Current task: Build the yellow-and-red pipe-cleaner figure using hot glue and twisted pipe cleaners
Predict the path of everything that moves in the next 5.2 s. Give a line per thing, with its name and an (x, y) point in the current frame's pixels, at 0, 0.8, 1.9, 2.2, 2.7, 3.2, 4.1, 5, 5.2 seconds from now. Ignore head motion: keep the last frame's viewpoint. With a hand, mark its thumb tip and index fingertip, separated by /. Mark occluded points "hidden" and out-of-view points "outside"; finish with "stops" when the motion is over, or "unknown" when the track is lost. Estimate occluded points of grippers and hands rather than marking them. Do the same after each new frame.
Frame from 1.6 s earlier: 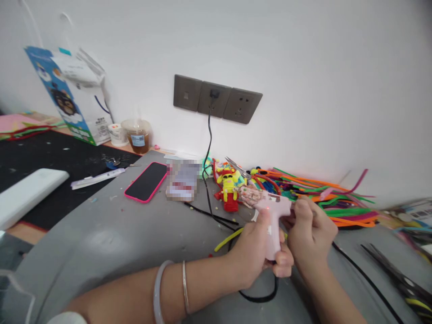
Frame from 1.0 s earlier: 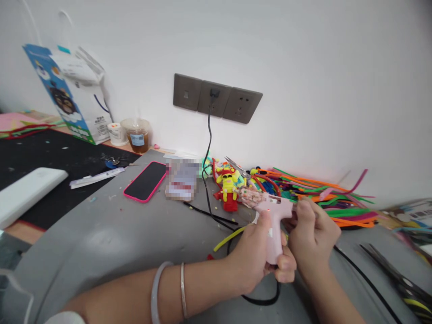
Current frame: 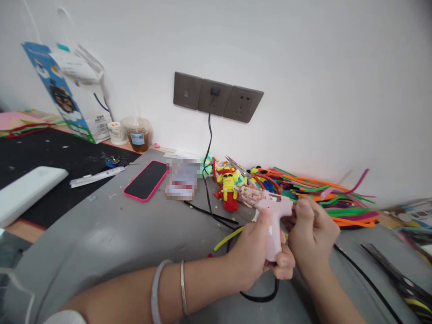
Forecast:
pink hot glue gun: (271, 214) (273, 211) (272, 213) (278, 214) (268, 211) (263, 206) stops
left hand: (265, 202)/(282, 239) (269, 203)/(285, 238) (263, 202)/(284, 238) (268, 205)/(287, 240) (255, 202)/(280, 235) (251, 198)/(275, 230) stops
right hand: (302, 200)/(299, 224) (306, 202)/(303, 226) (304, 203)/(300, 227) (310, 206)/(300, 225) (293, 198)/(293, 220) (286, 192)/(289, 213) (282, 192)/(287, 214) stops

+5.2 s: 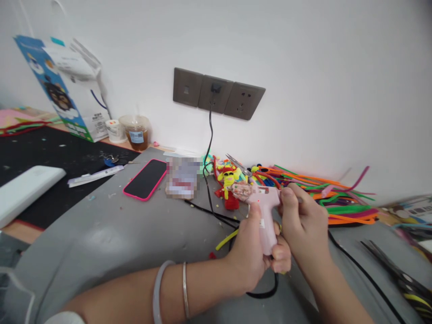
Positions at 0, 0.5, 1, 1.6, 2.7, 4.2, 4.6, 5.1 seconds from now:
pink hot glue gun: (263, 204) (266, 206) (265, 206) (270, 206) (271, 209) (297, 210) (298, 204) (353, 228)
translucent glue stick: hidden hidden hidden hidden hidden (325, 218) (330, 204) (417, 246)
left hand: (251, 195)/(276, 230) (252, 196)/(275, 231) (253, 199)/(276, 233) (256, 201)/(279, 234) (257, 204)/(280, 237) (303, 216)/(287, 257) (335, 243)/(302, 227) outside/(303, 314)
right hand: (285, 190)/(289, 212) (285, 192)/(292, 215) (284, 192)/(289, 216) (292, 194)/(296, 218) (292, 197)/(299, 223) (289, 219)/(279, 237) (292, 213)/(286, 229) (341, 236)/(314, 240)

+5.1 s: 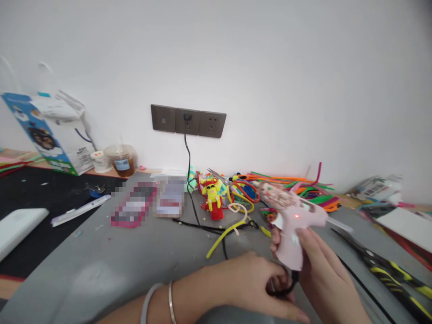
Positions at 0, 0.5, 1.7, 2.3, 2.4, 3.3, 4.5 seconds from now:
pink hot glue gun: (293, 220) (358, 284) (354, 278) stops
yellow-and-red pipe-cleaner figure: (213, 196) (213, 196) (213, 196) (213, 196) (213, 193) (205, 179) (235, 193)
small yellow pipe-cleaner piece: (269, 266) (269, 266) (269, 266) (268, 244) (269, 235) (249, 194) (246, 197)
left hand: (326, 322)/(282, 307) outside/(282, 319) (205, 173)/(205, 184) (227, 213)/(202, 207) (224, 211)/(202, 207) (195, 187)/(190, 183) (219, 201)/(221, 193)
right hand: (294, 228)/(282, 236) (349, 281)/(329, 270) (277, 267)/(261, 255) (269, 244)/(270, 251) (270, 238)/(271, 243) (251, 194)/(249, 199) (248, 199)/(246, 205)

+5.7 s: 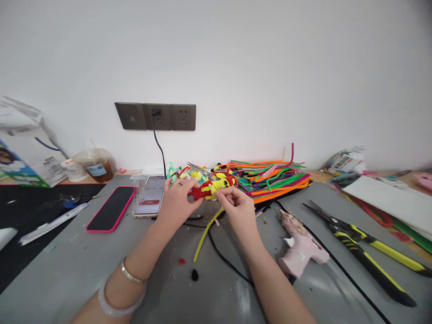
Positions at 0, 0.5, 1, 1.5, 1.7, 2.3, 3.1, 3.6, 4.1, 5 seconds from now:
yellow-and-red pipe-cleaner figure: (213, 186) (214, 187) (213, 186) (214, 185) (213, 183) (204, 168) (210, 169) (212, 172) (215, 173) (200, 171)
left hand: (199, 197)/(198, 190) (199, 197)/(198, 190) (198, 196)/(198, 190) (199, 197)/(198, 190) (197, 194)/(196, 188) (205, 187)/(192, 187) (213, 189)/(204, 184) (218, 194)/(206, 189) (220, 198)/(209, 191) (214, 193)/(204, 178)
right hand: (217, 191)/(218, 196) (215, 191)/(217, 195) (216, 191)/(217, 196) (217, 192)/(220, 198) (223, 187)/(225, 196) (212, 194)/(212, 183) (213, 195)/(216, 180) (218, 191)/(222, 177) (220, 190)/(223, 178) (215, 194)/(219, 177)

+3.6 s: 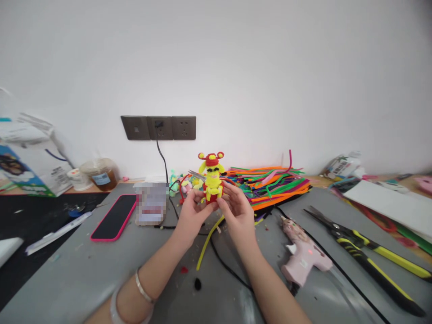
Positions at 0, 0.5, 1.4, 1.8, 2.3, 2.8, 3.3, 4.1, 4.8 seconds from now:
yellow-and-red pipe-cleaner figure: (213, 180) (216, 181) (201, 179) (207, 182) (211, 186) (212, 186) (206, 180) (206, 183) (200, 197)
left hand: (219, 201)/(208, 197) (221, 205)/(210, 198) (215, 200)/(205, 185) (217, 205)/(212, 191) (219, 207)/(214, 193) (219, 207)/(214, 194) (218, 201)/(212, 191) (216, 201)/(210, 187) (208, 207)/(211, 183)
right hand: (219, 198)/(222, 185) (221, 197)/(223, 186) (216, 201)/(220, 184) (213, 202)/(217, 183) (214, 204)/(216, 187) (214, 205)/(218, 186) (214, 201)/(219, 186) (219, 199)/(218, 188) (224, 196)/(222, 199)

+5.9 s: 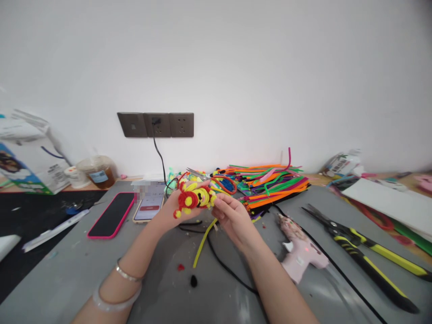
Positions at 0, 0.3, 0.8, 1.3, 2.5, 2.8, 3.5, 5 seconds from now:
yellow-and-red pipe-cleaner figure: (197, 196) (197, 196) (198, 196) (197, 198) (197, 199) (197, 199) (196, 195) (183, 178)
left hand: (202, 207)/(210, 185) (205, 207)/(211, 184) (204, 208)/(210, 185) (202, 208)/(209, 182) (203, 210)/(209, 185) (203, 211)/(209, 185) (205, 207)/(209, 185) (193, 193)/(197, 172)
right hand: (216, 199)/(216, 204) (215, 199)/(216, 205) (214, 200)/(215, 203) (215, 199)/(217, 204) (215, 199)/(216, 205) (215, 199)/(216, 204) (231, 189)/(234, 200) (220, 198)/(224, 210)

